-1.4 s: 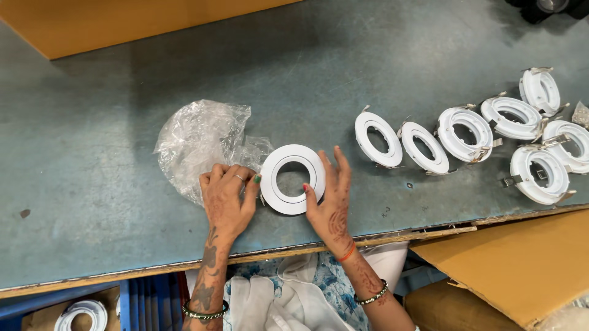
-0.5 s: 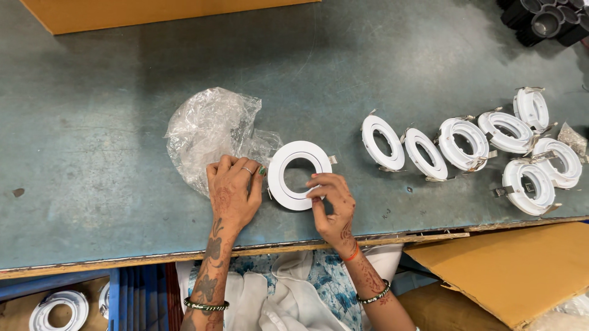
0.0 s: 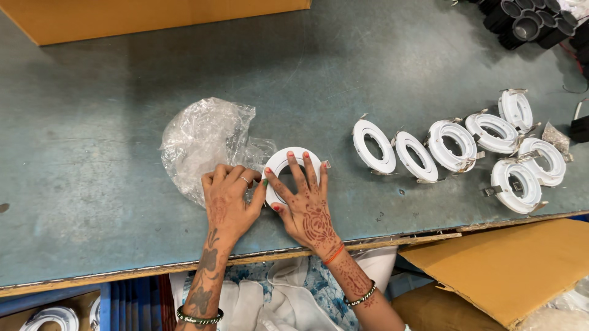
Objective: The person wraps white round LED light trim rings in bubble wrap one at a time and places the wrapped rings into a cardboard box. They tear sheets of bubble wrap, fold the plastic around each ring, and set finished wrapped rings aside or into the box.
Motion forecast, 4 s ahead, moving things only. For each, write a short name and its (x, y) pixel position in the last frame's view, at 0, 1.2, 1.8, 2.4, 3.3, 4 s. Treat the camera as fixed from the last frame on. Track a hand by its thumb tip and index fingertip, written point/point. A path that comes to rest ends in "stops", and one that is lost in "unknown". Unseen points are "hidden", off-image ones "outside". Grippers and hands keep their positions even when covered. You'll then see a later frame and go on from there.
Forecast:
white trim ring with spring clips: (294, 177) (286, 179) (285, 172) (416, 147) (407, 154) (427, 155)
white trim ring with spring clips: (416, 157) (416, 157) (416, 157) (416, 157) hidden (428, 163)
left hand: (263, 184)/(259, 179) (249, 182)/(246, 180) (243, 181)/(238, 179) (248, 181)/(245, 180) stops
right hand: (270, 205)/(267, 171) (320, 210)/(322, 187) (304, 195)/(295, 179) (391, 170)/(409, 153) (392, 169)/(402, 154) (424, 156)/(418, 156)

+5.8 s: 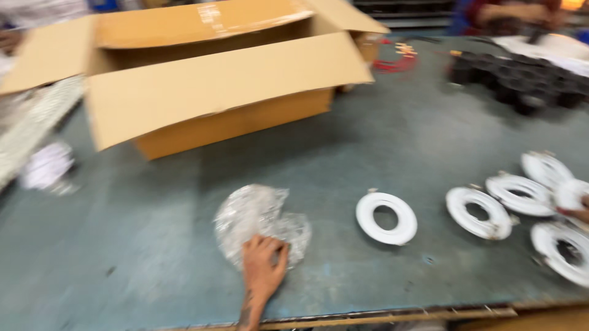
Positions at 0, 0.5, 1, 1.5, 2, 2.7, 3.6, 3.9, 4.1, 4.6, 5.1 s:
white trim ring with spring clips: (576, 200) (572, 200) (566, 202) (557, 203) stops
large clear bubble wrap bag: (250, 221) (251, 221) (261, 236) (270, 246) (276, 241) (286, 247) (293, 250) stops
left hand: (286, 248)/(283, 250) (297, 245)/(287, 227) (301, 262)/(296, 258) (290, 261)/(285, 243) (319, 259)/(299, 240) (318, 255)/(301, 248) (320, 267)/(299, 254) (320, 268)/(299, 255) (320, 268)/(299, 257) (320, 273)/(297, 262) (321, 273)/(300, 261)
right hand: (530, 208)/(564, 208) (458, 195)/(459, 170) (282, 253)/(266, 222) (306, 267)/(300, 248) (308, 267)/(308, 262) (335, 267)/(332, 254) (328, 271)/(325, 265) (330, 271)/(326, 263) (329, 271)/(324, 261) (329, 276)/(323, 269) (330, 274)/(326, 269)

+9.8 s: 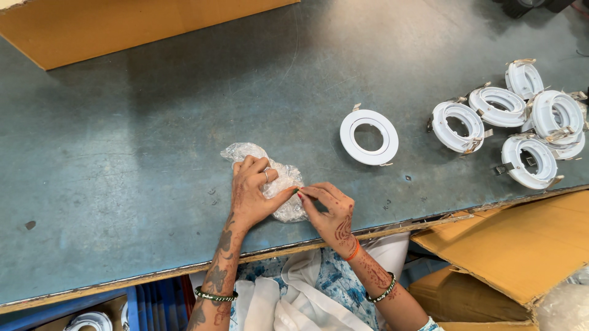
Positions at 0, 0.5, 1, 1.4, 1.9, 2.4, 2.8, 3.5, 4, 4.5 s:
right hand: (302, 195)/(303, 188) (312, 184)/(312, 186) (310, 215)/(308, 220) (287, 248)/(291, 243) (298, 199)/(298, 185) (300, 198)/(300, 190) (297, 201)/(297, 196) (302, 195)/(299, 188) (303, 193)/(300, 191) (304, 191)/(299, 181)

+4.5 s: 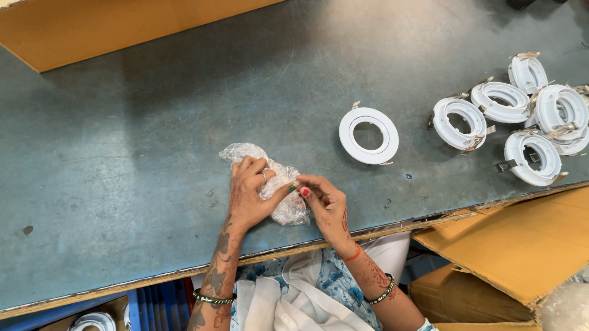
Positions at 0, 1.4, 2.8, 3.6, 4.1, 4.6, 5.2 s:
large clear bubble wrap bag: (271, 181) (275, 186) (275, 187) (256, 173) (250, 172) (258, 174) (270, 169)
left hand: (291, 190)/(276, 182) (292, 199)/(279, 185) (292, 199)/(281, 184) (273, 181)/(270, 150) (292, 181)/(271, 157) (287, 183)/(267, 162) (285, 176)/(273, 158)
right hand: (304, 191)/(299, 180) (302, 200)/(297, 195) (304, 199)/(298, 194) (319, 186)/(313, 188) (306, 191)/(310, 175) (306, 193)/(304, 182) (289, 203)/(299, 172)

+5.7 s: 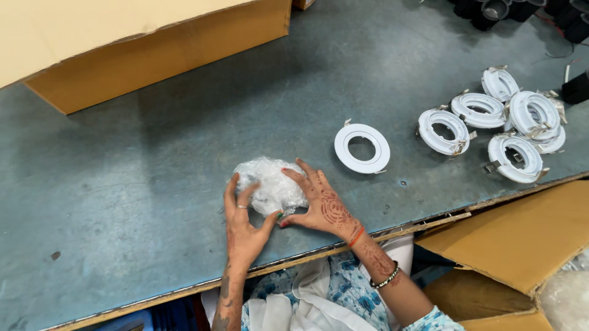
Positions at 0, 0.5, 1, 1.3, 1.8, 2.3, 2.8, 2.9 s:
large clear bubble wrap bag: (269, 185) (271, 151) (261, 149) (264, 147) (234, 135) (215, 146) (288, 169) (321, 205)
small clear bubble wrap piece: hidden (279, 208) (290, 215) (274, 235) (264, 237) (277, 200) (287, 199) (271, 183)
left hand: (277, 214)/(259, 190) (243, 205)/(222, 185) (214, 173)/(204, 147) (225, 168)/(240, 148) (210, 170)/(205, 162) (220, 194)/(222, 160) (311, 240)/(319, 216) (347, 263)/(359, 241)
right hand: (283, 221)/(285, 174) (301, 206)/(304, 180) (319, 202)/(302, 173) (302, 208)/(280, 175) (286, 231)/(281, 215) (297, 206)/(274, 198) (297, 188)/(273, 177) (291, 188)/(261, 179)

